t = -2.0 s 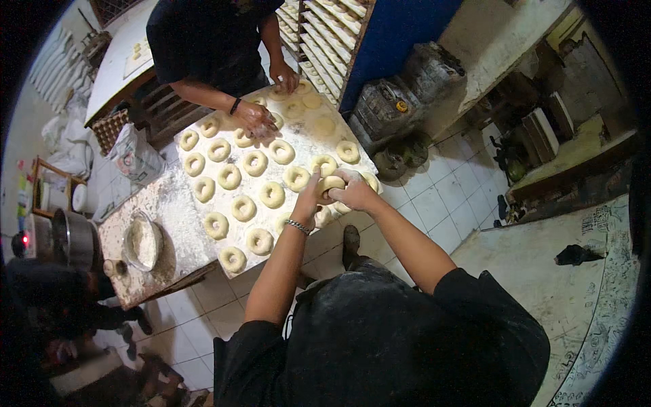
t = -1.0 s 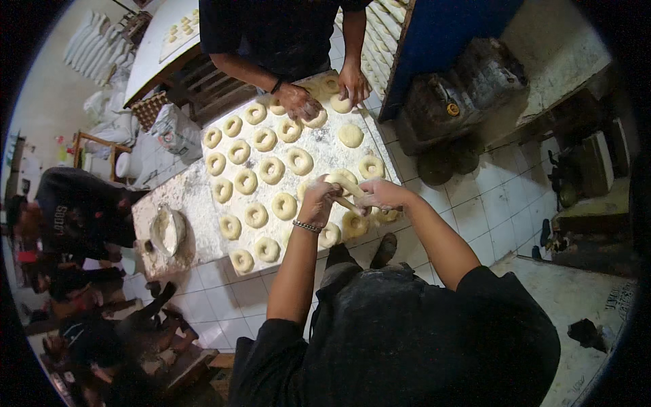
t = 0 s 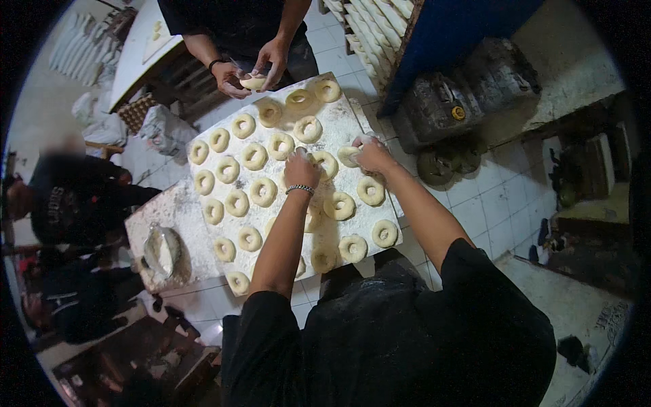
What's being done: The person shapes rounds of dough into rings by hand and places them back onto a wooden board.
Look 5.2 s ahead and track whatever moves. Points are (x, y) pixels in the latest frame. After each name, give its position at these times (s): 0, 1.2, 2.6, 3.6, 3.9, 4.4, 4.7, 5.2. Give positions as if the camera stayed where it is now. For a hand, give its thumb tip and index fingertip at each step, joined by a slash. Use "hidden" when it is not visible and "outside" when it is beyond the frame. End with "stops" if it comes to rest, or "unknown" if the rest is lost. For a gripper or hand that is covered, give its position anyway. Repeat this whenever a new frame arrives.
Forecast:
pale dough piece: (349, 156) (296, 243) (338, 204) (406, 200) (396, 201) (356, 150) (357, 154) (348, 159)
left hand: (318, 169)/(305, 158) (278, 227)/(299, 225) (313, 177)/(338, 185) (373, 184)/(389, 197) (368, 186)/(384, 197) (356, 166)/(351, 165) (330, 182)/(325, 180) (339, 196)/(330, 195)
right hand: (351, 156)/(354, 147) (307, 243)/(303, 225) (335, 177)/(348, 193) (390, 182)/(396, 200) (388, 197)/(384, 200) (360, 153)/(368, 144) (360, 154)/(371, 145) (337, 164)/(342, 152)

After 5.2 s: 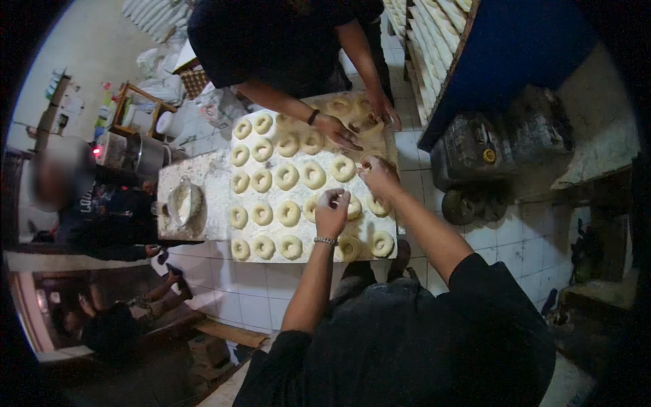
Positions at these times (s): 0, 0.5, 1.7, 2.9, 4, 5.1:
pale dough piece: (367, 168) (336, 177) (343, 170) stops
left hand: (349, 197)/(343, 195) (317, 231)/(308, 224) (338, 182)/(334, 182) (217, 300)/(218, 299) (216, 269)/(219, 266) (247, 247)/(250, 243)
right hand: (358, 171)/(365, 162) (334, 185)/(335, 174) (349, 163)/(352, 154) (219, 216)/(224, 185) (313, 327)/(316, 332) (350, 323)/(350, 323)

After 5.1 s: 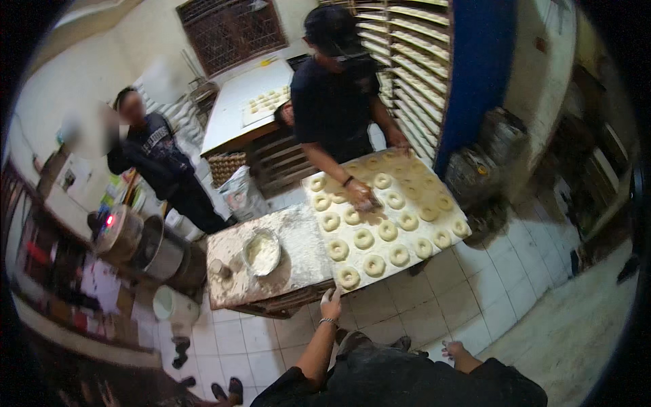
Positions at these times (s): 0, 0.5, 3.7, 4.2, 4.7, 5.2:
right hand: (442, 345)/(440, 346) (452, 291)/(454, 290) unknown

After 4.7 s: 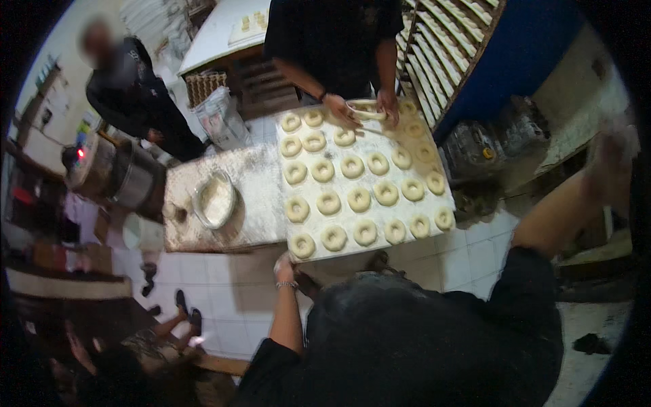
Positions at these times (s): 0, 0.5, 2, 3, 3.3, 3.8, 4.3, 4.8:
pale dough ring: (302, 245) (302, 245) (302, 245) (302, 245) (302, 245) (308, 243) (308, 271) (302, 240)
left hand: (285, 254)/(290, 252) (292, 255)/(294, 255) (325, 238)/(330, 233) (326, 244)/(324, 243) (291, 261)/(288, 258) (309, 250)/(307, 241) (307, 266)/(312, 263) (288, 246)/(286, 242)
right hand: (625, 237)/(605, 171) (349, 252)/(357, 248) (338, 230)/(334, 235) (341, 238)/(347, 228) (337, 237)/(346, 227) (313, 250)/(320, 232) (313, 274)/(313, 272) (322, 254)/(333, 250)

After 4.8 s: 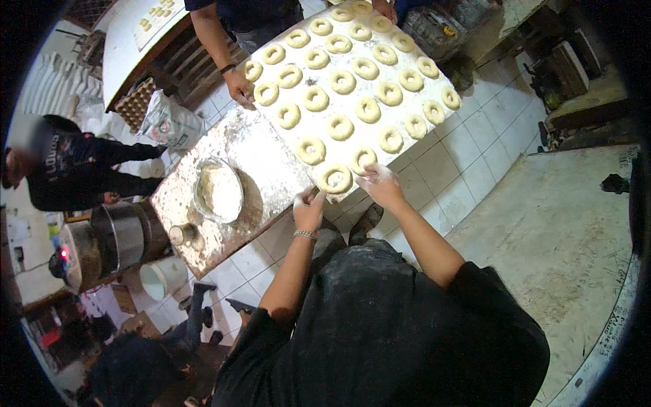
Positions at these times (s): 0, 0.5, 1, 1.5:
left hand: (318, 193)/(312, 191) (325, 201)/(324, 198) (295, 195)/(327, 184) (315, 183)/(309, 178)
right hand: (358, 182)/(365, 173) (414, 201)/(421, 200) (383, 179)/(383, 175) (333, 189)/(330, 181)

